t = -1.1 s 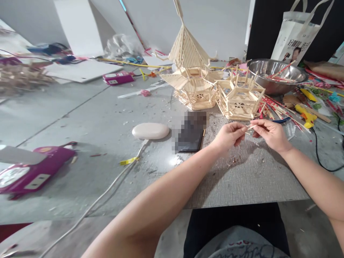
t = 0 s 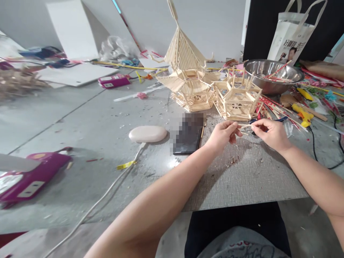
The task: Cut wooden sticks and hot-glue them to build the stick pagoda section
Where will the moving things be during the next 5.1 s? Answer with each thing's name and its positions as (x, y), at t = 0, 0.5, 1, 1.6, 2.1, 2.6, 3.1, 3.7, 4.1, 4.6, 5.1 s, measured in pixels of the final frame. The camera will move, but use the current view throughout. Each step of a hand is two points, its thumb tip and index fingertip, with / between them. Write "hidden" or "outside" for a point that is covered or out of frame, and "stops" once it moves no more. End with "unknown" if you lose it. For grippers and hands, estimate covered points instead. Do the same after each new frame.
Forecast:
short wooden stick: (245, 126) (253, 94) (253, 94) (253, 94) (252, 93) (252, 94) (251, 94) (247, 112) (240, 123) (242, 123) (238, 121)
yellow hot glue gun: (303, 115) (303, 115) (303, 115) (303, 115) (303, 115) (303, 115) (303, 115) (303, 115) (303, 115) (302, 112) (313, 95)
left hand: (237, 122)/(240, 128) (242, 141)/(243, 145) (242, 141)/(242, 145) (242, 141)/(242, 145) (242, 141)/(242, 145) (242, 141)/(242, 146) (242, 141)/(241, 145) (243, 125)/(247, 126) (244, 124)/(242, 131) (242, 125)/(244, 129) (238, 123)/(238, 126)
right hand: (253, 128)/(252, 129) (261, 96)/(261, 100) (259, 97)/(259, 103) (257, 98)/(258, 103) (256, 97)/(258, 103) (257, 98)/(258, 104) (257, 100)/(257, 105) (253, 117)/(255, 125) (248, 129)/(250, 133) (299, 118)/(305, 120) (315, 97)/(310, 104)

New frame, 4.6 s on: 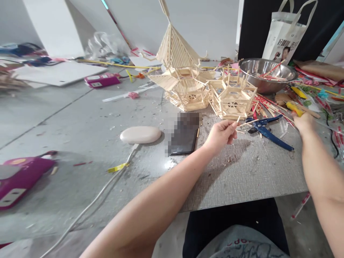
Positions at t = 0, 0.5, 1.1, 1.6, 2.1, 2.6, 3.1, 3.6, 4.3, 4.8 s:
short wooden stick: (238, 121) (234, 119) (236, 118) (232, 116) stops
yellow hot glue gun: (296, 110) (305, 93) (267, 110) (266, 111) (266, 111) (266, 111) (266, 111) (265, 111) stops
left hand: (237, 123)/(240, 127) (233, 121)/(233, 125) (235, 123)/(237, 124) (234, 122)/(233, 124) (234, 122)/(234, 123) (234, 122)/(234, 123) (234, 123)/(235, 123) stops
right hand: (293, 115)/(299, 117) (308, 94)/(304, 101) (257, 119)/(260, 119) (267, 110)/(262, 117) (267, 111)/(264, 117) (267, 110)/(264, 116) (267, 110)/(264, 117) (266, 111)/(264, 116) (264, 113)/(263, 119) (263, 114)/(262, 120)

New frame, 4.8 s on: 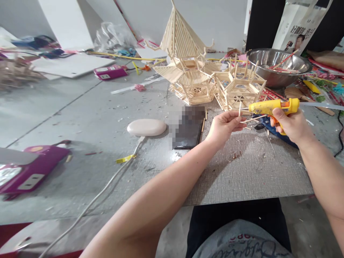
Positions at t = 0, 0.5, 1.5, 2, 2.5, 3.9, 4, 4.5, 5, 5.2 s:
short wooden stick: (240, 110) (239, 109) (239, 108) (239, 108) (239, 108) (242, 111) (242, 111) (242, 112) (237, 114) (252, 101)
yellow hot glue gun: (275, 108) (273, 109) (272, 110) (272, 110) (276, 108) (300, 109) stops
left hand: (242, 118)/(242, 115) (241, 118)/(242, 115) (240, 117)/(241, 110) (240, 117)/(240, 109) (239, 118)/(235, 107) (244, 120)/(243, 113) (244, 119)/(243, 113) (248, 121)/(243, 110) (250, 120)/(242, 107) (253, 125)/(245, 111)
right hand: (273, 109)/(271, 116) (272, 111)/(271, 118) (269, 111)/(273, 123) (268, 112)/(272, 123) (272, 108)/(272, 118) (303, 107)/(314, 112) (304, 104)/(307, 107) (246, 128)/(248, 128) (248, 126)/(246, 126) (258, 110)/(260, 113)

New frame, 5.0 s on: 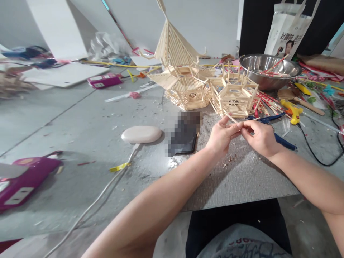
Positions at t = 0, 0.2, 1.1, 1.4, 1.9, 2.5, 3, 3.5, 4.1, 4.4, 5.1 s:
short wooden stick: (231, 118) (245, 105) (248, 91) stops
left hand: (243, 124)/(236, 111) (246, 128)/(239, 115) (236, 138)/(242, 129) (236, 137)/(241, 130) (236, 138)/(241, 131) (236, 137)/(241, 131) (236, 137)/(242, 132) (236, 137)/(242, 132) (236, 137)/(241, 132) (236, 137)/(241, 132) (235, 135)/(235, 129)
right hand: (242, 129)/(240, 129) (250, 114)/(253, 117) (253, 96)/(257, 95) (253, 97)/(256, 95) (253, 96)/(256, 96) (252, 97)/(256, 97) (252, 98)/(255, 97) (252, 98)/(255, 97) (250, 97)/(256, 96) (252, 95)/(256, 96) (257, 94)/(255, 94)

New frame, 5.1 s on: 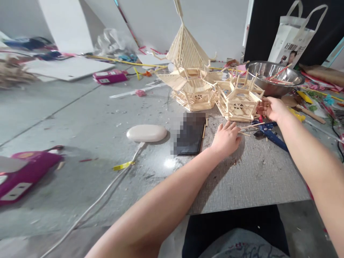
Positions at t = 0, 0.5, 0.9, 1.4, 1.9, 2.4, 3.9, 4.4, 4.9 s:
roofless hexagonal stick pagoda section: (240, 99) (241, 99) (246, 100) (244, 101) (245, 103) (246, 104) (248, 105) (251, 105) (251, 105)
left hand: (240, 138)/(240, 132) (239, 137)/(240, 129) (242, 141)/(242, 136) (246, 139)/(243, 135) (244, 133)/(241, 130) (244, 136)/(240, 131) (240, 134)/(237, 130) (237, 131)/(231, 136) (251, 141)/(249, 136)
right hand: (263, 99)/(261, 100) (258, 95)/(258, 98) (262, 96)/(260, 100) (261, 108)/(262, 110) (259, 115)/(261, 114) (258, 118)/(263, 117) (255, 120)/(259, 120) (257, 138)/(257, 136) (246, 204)/(236, 196)

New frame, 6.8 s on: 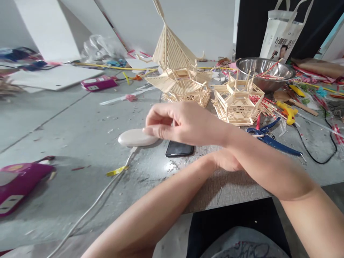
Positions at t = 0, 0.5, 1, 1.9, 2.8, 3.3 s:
long wooden stick: (236, 136) (236, 136) (237, 136) (238, 136) (247, 125) (256, 116)
right hand: (143, 133)/(154, 137) (202, 94)/(208, 102) (192, 102)/(181, 98) (254, 120)/(252, 120) (259, 124)/(259, 125) (248, 134)/(246, 134)

